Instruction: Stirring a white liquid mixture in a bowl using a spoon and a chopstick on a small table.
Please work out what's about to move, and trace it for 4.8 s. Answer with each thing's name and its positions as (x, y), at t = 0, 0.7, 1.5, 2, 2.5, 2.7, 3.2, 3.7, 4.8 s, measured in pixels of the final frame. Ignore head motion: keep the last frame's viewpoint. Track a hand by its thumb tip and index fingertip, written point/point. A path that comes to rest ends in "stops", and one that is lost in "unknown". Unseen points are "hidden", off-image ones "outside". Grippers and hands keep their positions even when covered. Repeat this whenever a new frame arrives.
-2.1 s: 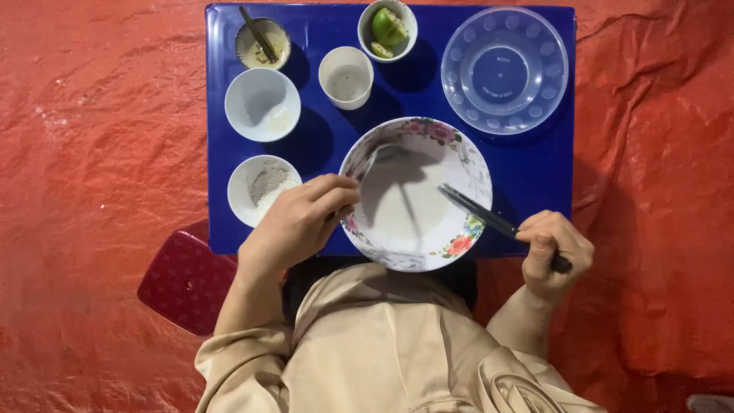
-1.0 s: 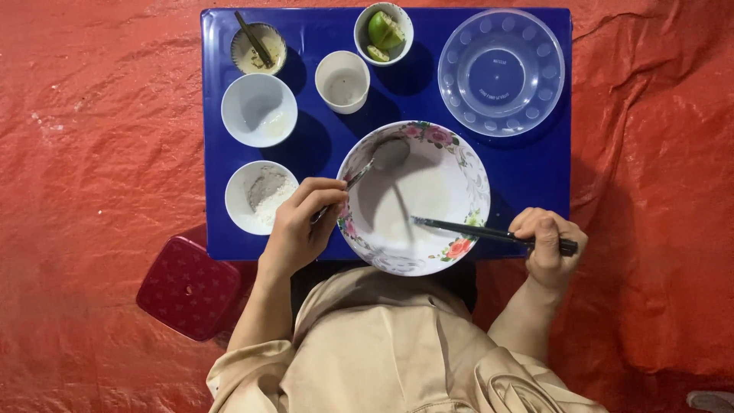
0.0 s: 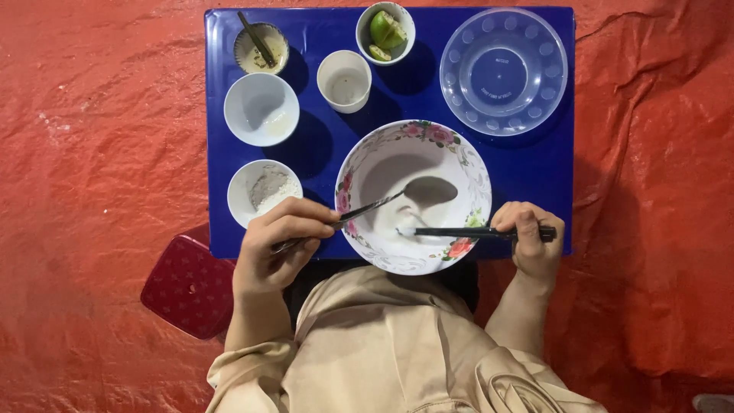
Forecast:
metal spoon: (373, 205) (351, 226) (367, 171) (367, 229) (371, 178) (371, 174) (355, 227) (386, 173) (387, 168)
pair of black chopsticks: (483, 233) (502, 207) (511, 223) (479, 206) (504, 238) (518, 224) (505, 220) (476, 239) (499, 239)
left hand: (318, 236)/(334, 234) (322, 220)/(333, 226) (337, 201)/(352, 198) (341, 233)/(352, 236) (337, 215)/(348, 213) (344, 205)/(357, 203) (327, 226)/(340, 228) (363, 192)/(376, 189) (358, 190)/(371, 188)
right hand: (528, 204)/(502, 234) (567, 199)/(536, 221) (573, 203)/(543, 229) (529, 191)/(502, 217) (556, 212)/(533, 239) (588, 206)/(555, 232) (594, 208)/(549, 227) (535, 218)/(504, 243) (564, 220)/(531, 241)

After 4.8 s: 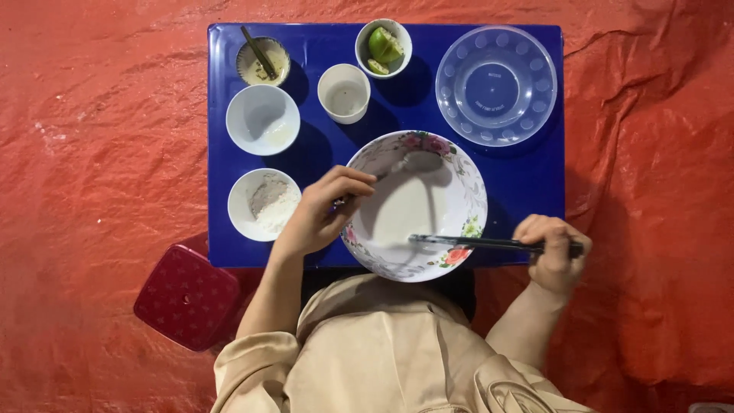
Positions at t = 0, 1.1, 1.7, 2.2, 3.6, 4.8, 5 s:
metal spoon: (387, 174) (359, 174) (378, 225) (344, 200) (353, 227) (350, 186) (379, 170)
pair of black chopsticks: (495, 244) (507, 224) (478, 227) (511, 212) (497, 211) (482, 234) (489, 239)
left hand: (359, 196)/(372, 194) (330, 198)/(343, 196) (326, 236)/(347, 238) (314, 209)/(328, 208) (322, 227)/(334, 234) (310, 197)/(324, 198) (349, 189)/(361, 188)
right hand: (558, 225)/(527, 245) (582, 209)/(544, 231) (519, 199)/(496, 226) (579, 202)/(544, 222) (560, 197)/(529, 221) (534, 205)/(511, 236) (542, 211)/(518, 240)

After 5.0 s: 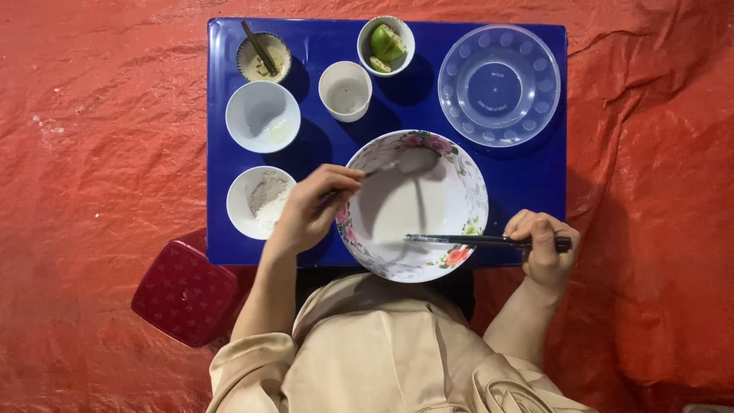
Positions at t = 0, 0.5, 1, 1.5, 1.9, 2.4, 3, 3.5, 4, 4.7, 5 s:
metal spoon: (380, 171) (354, 222) (368, 172) (349, 229) (374, 186) (327, 225) (361, 191) (330, 226) (364, 212) (345, 228) (364, 216)
pair of black chopsticks: (489, 241) (507, 210) (494, 239) (485, 215) (481, 235) (504, 213) (475, 237) (511, 215) (467, 234) (507, 216) (485, 222)
left hand: (349, 190)/(360, 189) (320, 217)/(334, 216) (341, 187)/(350, 185) (317, 224)/(329, 224) (339, 206)/(352, 206) (309, 221)/(317, 224) (325, 215)/(337, 215) (318, 232)/(323, 230) (318, 233)/(329, 230) (330, 230)/(335, 231) (324, 226)/(334, 227)
right hand: (542, 214)/(518, 242) (575, 204)/(542, 222) (551, 215)/(528, 240) (544, 202)/(515, 220) (535, 210)/(513, 236) (580, 203)/(546, 225) (528, 209)/(507, 236) (580, 207)/(550, 225) (514, 211)/(493, 232) (575, 204)/(544, 222) (535, 205)/(510, 226)

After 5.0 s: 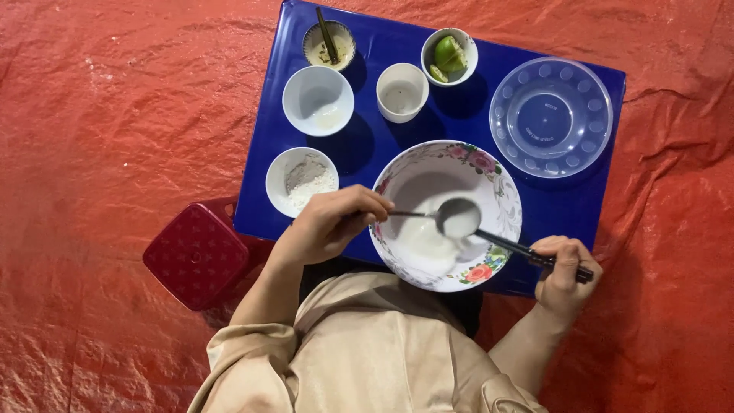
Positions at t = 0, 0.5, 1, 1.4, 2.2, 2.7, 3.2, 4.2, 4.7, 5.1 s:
metal spoon: (413, 215) (419, 195) (397, 192) (437, 214) (441, 208) (387, 230) (434, 223) (429, 263) (433, 251) (434, 252)
pair of black chopsticks: (516, 248) (528, 261) (530, 258) (548, 266) (549, 250) (539, 246) (544, 250) (512, 258) (503, 254) (518, 259)
left hand: (373, 216)/(381, 219) (393, 203)/(400, 202) (366, 192)/(374, 195) (414, 211)/(424, 213) (417, 212)/(426, 209) (374, 235)/(380, 234) (417, 234)/(421, 230) (422, 282)/(413, 283) (426, 275)/(419, 274) (424, 270)/(428, 269)
right hand: (572, 241)/(541, 257) (594, 253)/(562, 270) (596, 252)/(560, 268) (644, 275)/(596, 283) (634, 264)/(588, 270) (607, 254)/(564, 263) (608, 263)/(564, 265) (551, 266)/(522, 277) (541, 260)/(514, 274) (561, 270)/(531, 277)

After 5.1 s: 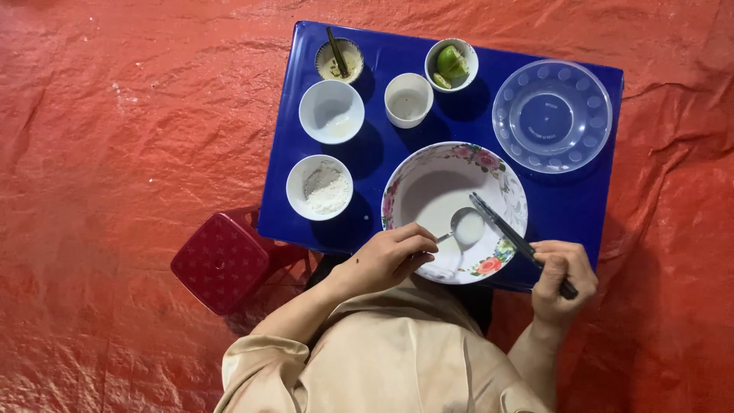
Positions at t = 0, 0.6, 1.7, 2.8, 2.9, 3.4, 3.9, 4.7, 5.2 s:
metal spoon: (442, 239) (454, 221) (443, 246) (427, 247) (423, 240) (400, 199) (444, 200) (403, 210) (433, 229)
pair of black chopsticks: (522, 243) (536, 254) (538, 254) (526, 236) (526, 232) (532, 251) (515, 262) (526, 260) (536, 243)
left hand: (434, 255)/(437, 254) (438, 243)/(443, 244) (433, 272)/(433, 269) (422, 260)/(425, 263) (415, 253)/(422, 256) (400, 207)/(409, 210) (436, 207)/(449, 205) (396, 219)/(404, 222) (418, 240)/(431, 240)
right hand: (561, 250)/(535, 261) (574, 278)/(545, 273) (584, 286)/(560, 273) (574, 256)/(541, 255) (581, 250)/(545, 252) (600, 261)/(559, 271) (585, 266)/(542, 277) (604, 265)/(559, 276) (616, 262)/(568, 267)

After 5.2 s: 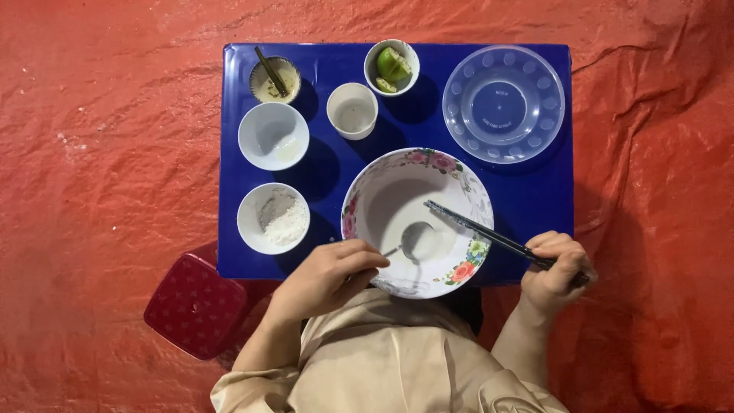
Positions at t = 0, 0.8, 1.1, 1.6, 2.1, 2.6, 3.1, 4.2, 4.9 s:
metal spoon: (390, 252) (371, 206) (399, 234) (403, 245) (374, 204) (387, 257) (358, 239) (395, 245) (353, 248)
pair of black chopsticks: (506, 241) (525, 242) (531, 244) (525, 240) (513, 237) (503, 238) (506, 238) (522, 238) (510, 240)
left hand: (376, 267)/(390, 265) (369, 216)/(373, 208) (376, 245)/(382, 241) (376, 263)/(384, 261) (360, 236)/(364, 228) (373, 262)/(380, 264) (341, 243)/(352, 246) (377, 259)/(381, 254) (348, 268)/(343, 266)
right hand: (587, 252)/(543, 262) (617, 268)/(571, 267) (629, 266)/(582, 269) (622, 262)/(576, 263) (595, 259)/(551, 258) (567, 255)/(530, 259) (578, 258)/(537, 262) (601, 264)/(559, 262) (572, 253)/(540, 256)

